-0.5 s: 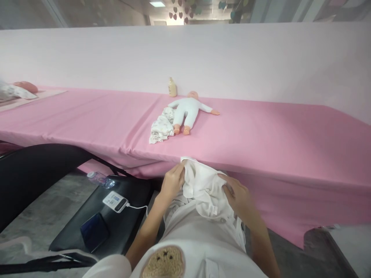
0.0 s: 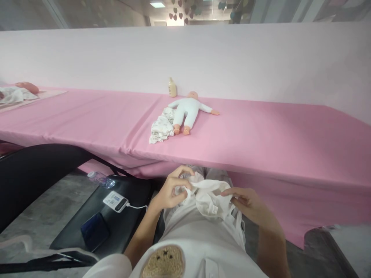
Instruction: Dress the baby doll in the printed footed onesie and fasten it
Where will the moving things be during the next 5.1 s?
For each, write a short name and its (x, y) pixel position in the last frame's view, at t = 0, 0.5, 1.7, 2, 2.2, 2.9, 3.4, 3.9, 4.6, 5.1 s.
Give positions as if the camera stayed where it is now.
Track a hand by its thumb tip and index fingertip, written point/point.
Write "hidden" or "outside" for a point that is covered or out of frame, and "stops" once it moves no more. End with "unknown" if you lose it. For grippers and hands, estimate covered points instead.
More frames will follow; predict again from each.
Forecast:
white printed footed onesie: (206, 198) (226, 207) (202, 184) (203, 183) (201, 184) (191, 192) (195, 197) (199, 186) (202, 188) (203, 200)
left hand: (191, 190)/(191, 194) (165, 243)/(150, 217) (195, 160)/(193, 160) (189, 167)/(188, 165) (182, 161)/(179, 162) (202, 250)/(204, 249) (190, 194)/(190, 193) (184, 167)/(182, 167) (191, 179)/(194, 177) (198, 183)/(198, 181)
right hand: (231, 199)/(221, 197) (273, 203)/(270, 216) (223, 176)/(229, 181) (235, 179)/(229, 180) (242, 186)/(227, 188) (198, 191)/(195, 194) (223, 187)/(217, 189) (237, 180)/(230, 183) (242, 181)/(235, 186) (217, 184)/(208, 186)

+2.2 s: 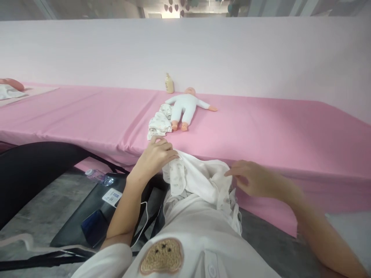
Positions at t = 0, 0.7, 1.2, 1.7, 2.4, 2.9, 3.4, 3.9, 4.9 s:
white printed footed onesie: (199, 178) (189, 186) (194, 190) (198, 180) (200, 181) (201, 192) (205, 171) (207, 174) (200, 169)
left hand: (180, 156)/(177, 157) (201, 237)/(203, 237) (189, 187)/(188, 186) (183, 161)/(181, 162) (190, 172)/(192, 170) (197, 176)/(197, 174) (203, 152)/(200, 152) (207, 152)/(206, 145) (205, 154)/(200, 154)
right hand: (238, 178)/(224, 180) (197, 185)/(194, 188) (221, 180)/(215, 182) (234, 173)/(227, 177) (239, 173)/(232, 178) (215, 177)/(206, 179) (212, 153)/(211, 149) (211, 147)/(211, 148) (207, 171)/(210, 170)

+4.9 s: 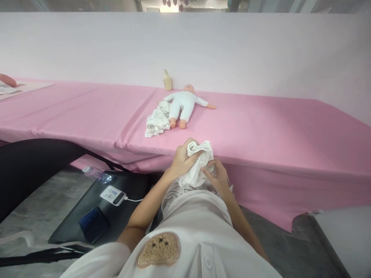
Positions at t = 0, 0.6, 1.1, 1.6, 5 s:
white printed footed onesie: (197, 165) (196, 162) (198, 161) (201, 163) (202, 185)
left hand: (202, 150)/(197, 151) (186, 147)/(182, 148) (185, 146)/(181, 149) (190, 152)/(186, 153) (195, 173)/(194, 162)
right hand: (204, 168)/(208, 166) (212, 167)/(210, 173) (219, 161)/(215, 159) (222, 157)/(219, 158) (214, 168)/(209, 167)

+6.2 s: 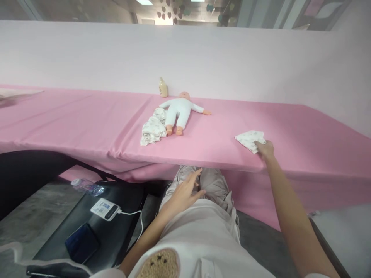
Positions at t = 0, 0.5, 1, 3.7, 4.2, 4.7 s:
white printed footed onesie: hidden (199, 117) hidden (163, 106) stops
pale cream baby wrap shirt: (153, 130) (153, 130) (153, 130) (265, 135) (223, 77) (214, 91)
left hand: (205, 191)/(202, 170) (198, 184)/(200, 172) (183, 174)/(186, 164) unknown

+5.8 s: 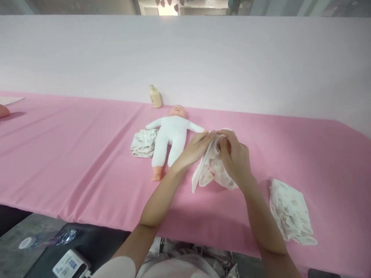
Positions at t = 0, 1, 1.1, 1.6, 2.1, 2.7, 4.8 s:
pale cream baby wrap shirt: (213, 166) (220, 161) (218, 159) (197, 165) (196, 159) (196, 162) (232, 193)
left hand: (217, 130)/(216, 146) (197, 141)/(206, 134) (196, 136)/(202, 126) (199, 132)/(209, 130) (186, 128)/(193, 125) (188, 129)/(197, 127) (183, 146)/(180, 157)
right hand: (223, 140)/(216, 138) (251, 148)/(253, 141) (254, 147)/(253, 139) (219, 149)/(219, 140) (210, 149)/(222, 151) (204, 150)/(207, 151) (295, 159)/(297, 159)

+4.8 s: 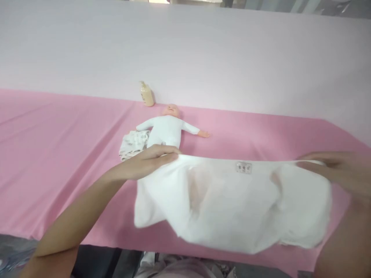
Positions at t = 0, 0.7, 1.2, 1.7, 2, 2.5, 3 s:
baby doll with white cloth body: (166, 133) (166, 133) (165, 131) (213, 141) (222, 153) (217, 156) (221, 155)
pale cream baby wrap shirt: (232, 202) (213, 158) (188, 160) stops
left hand: (178, 154)/(175, 165) (186, 130)/(188, 132) (167, 122)/(154, 117) (209, 143)/(192, 124) (220, 155)/(204, 139) (197, 144)/(196, 140) (168, 124)/(169, 121)
right hand: (295, 163)/(297, 163) (233, 136)/(234, 134) unknown

